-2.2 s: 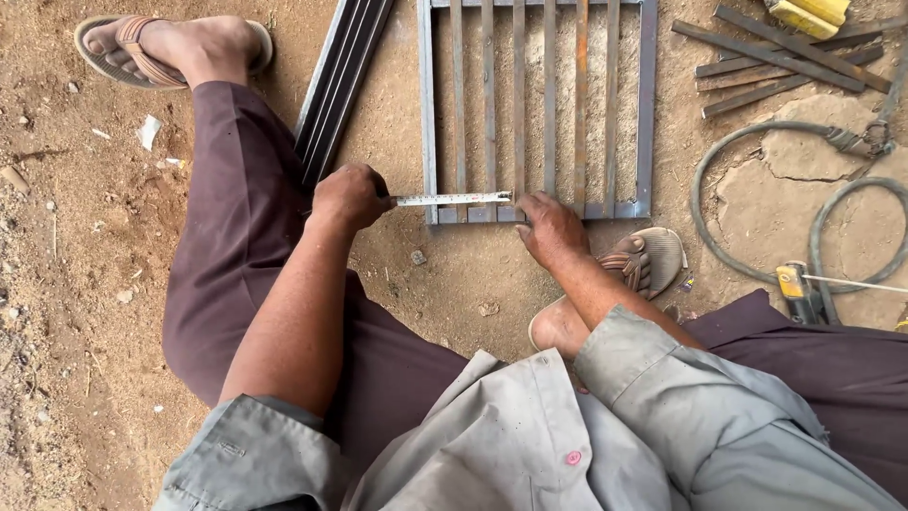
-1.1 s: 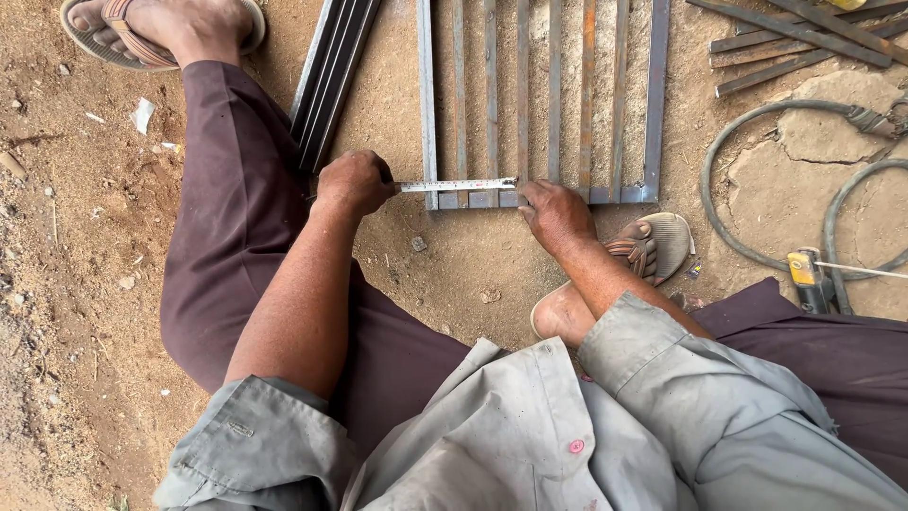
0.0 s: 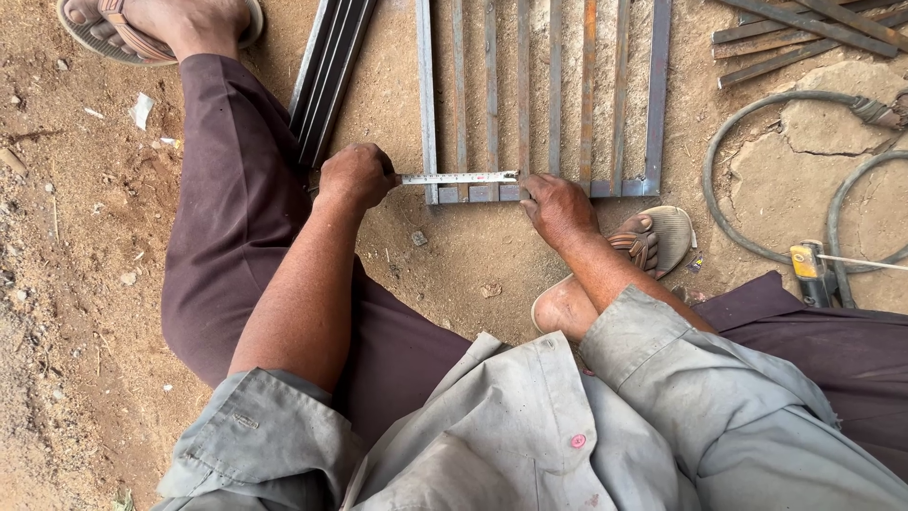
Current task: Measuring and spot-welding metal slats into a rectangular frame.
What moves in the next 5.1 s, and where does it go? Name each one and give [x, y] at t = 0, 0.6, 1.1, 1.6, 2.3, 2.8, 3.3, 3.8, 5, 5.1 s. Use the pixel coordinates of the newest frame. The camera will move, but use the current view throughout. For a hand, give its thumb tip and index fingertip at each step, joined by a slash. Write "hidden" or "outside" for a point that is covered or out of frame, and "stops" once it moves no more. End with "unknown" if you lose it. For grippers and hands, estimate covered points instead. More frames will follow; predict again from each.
tape measure with white blade: [423, 179] [424, 176] [444, 173] [448, 175] [449, 176] [449, 175] [451, 174] [452, 175] [473, 180] [474, 180]
left hand: [400, 183]/[389, 179] [399, 180]/[387, 174] [423, 179]/[408, 172] [424, 179]/[409, 176] [422, 177]/[412, 172] [421, 177]/[413, 172] [421, 176]/[413, 170] [421, 177]/[412, 170] [452, 185]/[437, 177] [453, 186]/[438, 178]
right hand: [521, 205]/[525, 189] [523, 211]/[526, 189] [547, 207]/[553, 179] [549, 205]/[556, 184] [551, 200]/[554, 186] [550, 199]/[552, 186] [550, 198]/[553, 184] [549, 200]/[554, 187] [573, 203]/[575, 188] [575, 203]/[577, 188]

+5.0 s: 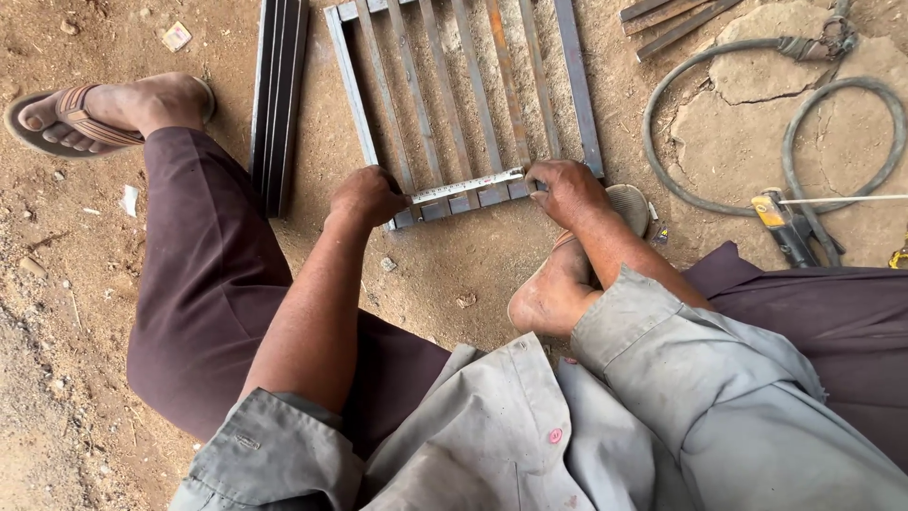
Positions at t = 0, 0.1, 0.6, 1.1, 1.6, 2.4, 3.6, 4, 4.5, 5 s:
tape measure with white blade: [430, 194] [431, 194] [430, 189] [433, 190] [432, 190] [433, 190] [443, 175] [459, 182] stops
left hand: [409, 203]/[395, 198] [410, 204]/[396, 200] [406, 200]/[396, 199] [409, 198]/[394, 194] [409, 198]/[393, 194] [411, 194]/[392, 185] [422, 184]/[406, 191] [435, 188]/[421, 186] stops
right hand: [531, 197]/[530, 182] [533, 197]/[532, 182] [536, 199]/[525, 176] [535, 198]/[523, 181] [533, 199]/[524, 179] [535, 197]/[525, 179] [561, 194]/[548, 158] [559, 193]/[553, 167] stops

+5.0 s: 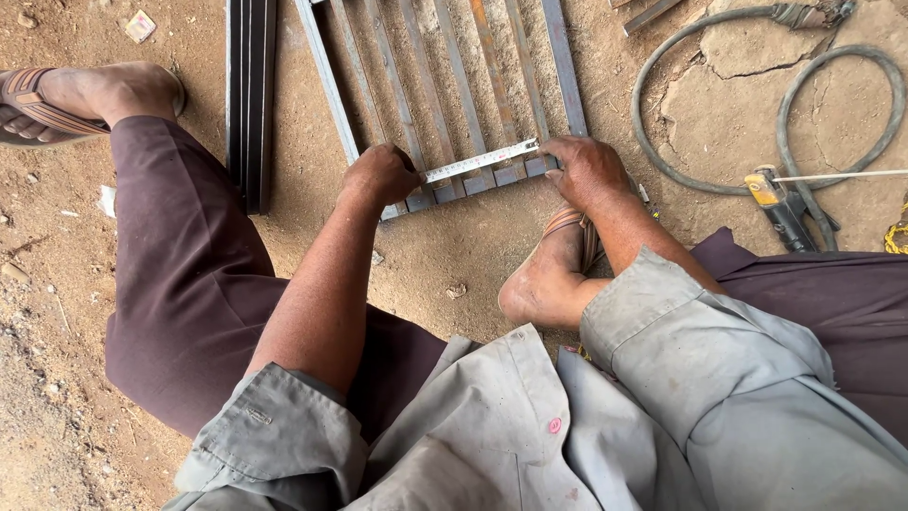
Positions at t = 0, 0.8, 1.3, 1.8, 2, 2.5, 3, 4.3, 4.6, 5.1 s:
tape measure with white blade: [445, 172] [446, 171] [446, 170] [446, 171] [446, 170] [464, 161] [472, 160] [474, 159] [474, 158] [496, 67]
left hand: [423, 181]/[408, 175] [425, 179]/[408, 172] [424, 179]/[411, 175] [424, 179]/[409, 175] [423, 177]/[410, 174] [440, 172]/[422, 181] [446, 165]/[432, 166] [442, 159]/[430, 163] [440, 158]/[431, 164] [479, 92]/[477, 104]
right hand: [547, 177]/[544, 151] [550, 175]/[545, 150] [550, 176]/[545, 149] [549, 176]/[544, 148] [550, 177]/[545, 149] [693, 53]/[698, 18] [637, 88]/[641, 63] [550, 175]/[560, 170] [551, 174]/[560, 169] [515, 139]/[535, 90]

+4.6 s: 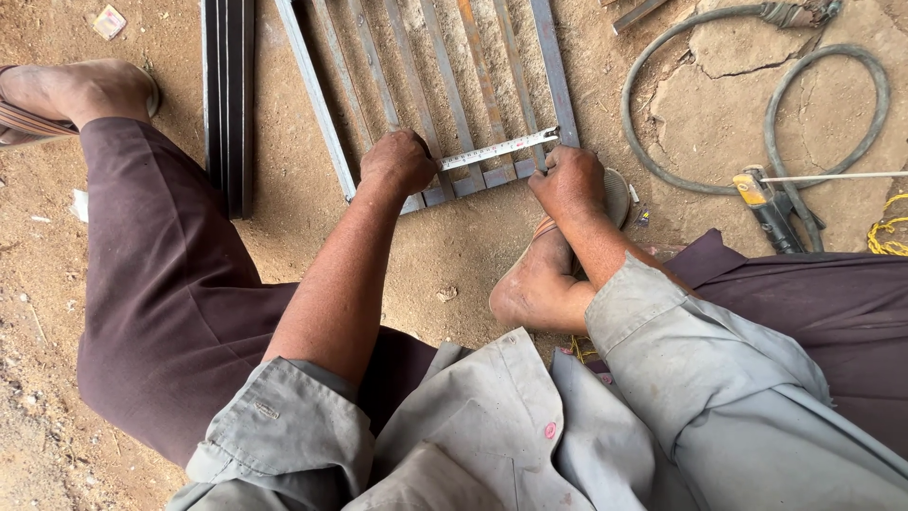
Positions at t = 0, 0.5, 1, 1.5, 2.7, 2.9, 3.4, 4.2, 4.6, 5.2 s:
tape measure with white blade: [460, 160] [481, 70] [547, 93] [603, 111] [588, 115] [581, 104] [552, 127] [558, 119] hidden hidden
left hand: [426, 160]/[417, 166] [464, 96]/[463, 108] [490, 16]/[476, 39] [495, 188]/[492, 160] [485, 187]/[490, 175] [477, 195]/[486, 173] [441, 215]/[452, 183] [444, 205]/[453, 188] [441, 197]/[441, 176] [464, 115]/[451, 59]
right hand: [537, 176]/[546, 171] [501, 142]/[520, 93] unknown

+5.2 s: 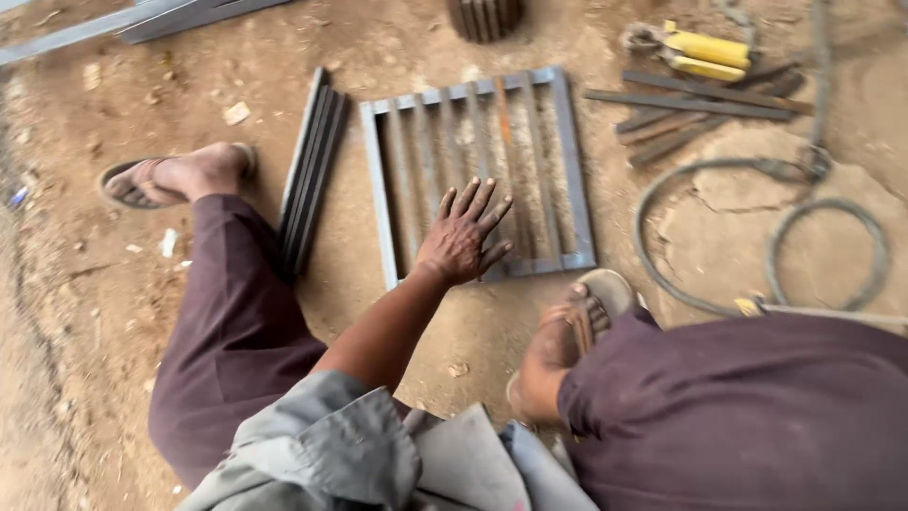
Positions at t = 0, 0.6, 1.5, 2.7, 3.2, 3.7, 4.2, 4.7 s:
yellow welding ground clamp: [701, 54] [701, 54] [639, 90] [623, 120] stops
yellow and black electrode holder with rod: [751, 307] [751, 307] [751, 307] [751, 307] [751, 307] [751, 307] [744, 326] [855, 271]
left hand: [509, 244]/[506, 195] [469, 219]/[452, 174] [460, 228]/[437, 184] [495, 230]/[487, 178] [545, 227]/[553, 179] [551, 225]/[560, 177] stops
right hand: [654, 423]/[665, 396] [671, 201]/[690, 164] [643, 123]/[665, 75] [679, 148]/[680, 89] [811, 434]/[816, 420] [825, 472]/[854, 455] [742, 374]/[777, 353] [889, 266]/[861, 275]

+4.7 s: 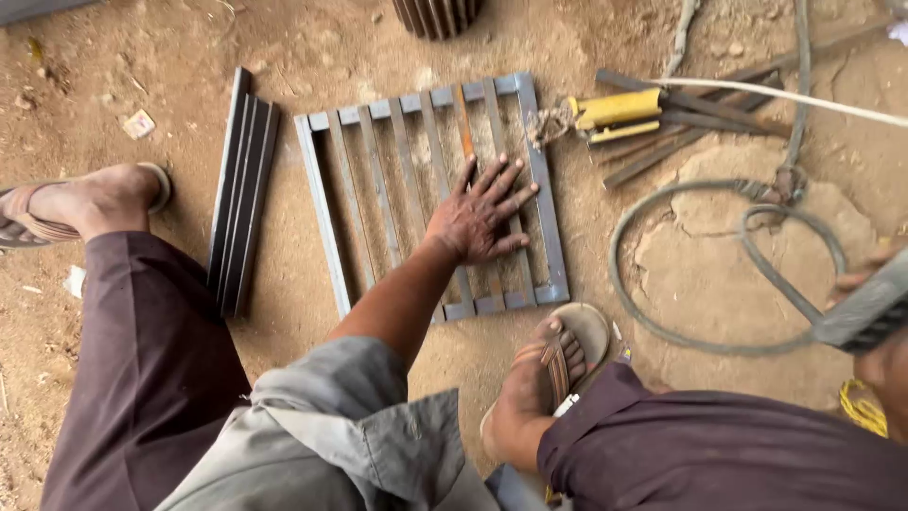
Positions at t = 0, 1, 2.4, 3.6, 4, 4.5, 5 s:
yellow and black electrode holder with rod: [868, 305] [620, 174] [653, 150] [637, 145] [639, 145] [638, 145] [670, 156]
right hand: [894, 268]/[862, 276] [587, 219]/[637, 152] [598, 200]/[643, 163] [584, 196]/[629, 158] [587, 199]/[632, 159] [587, 199]/[630, 163] [632, 169]/[652, 151]

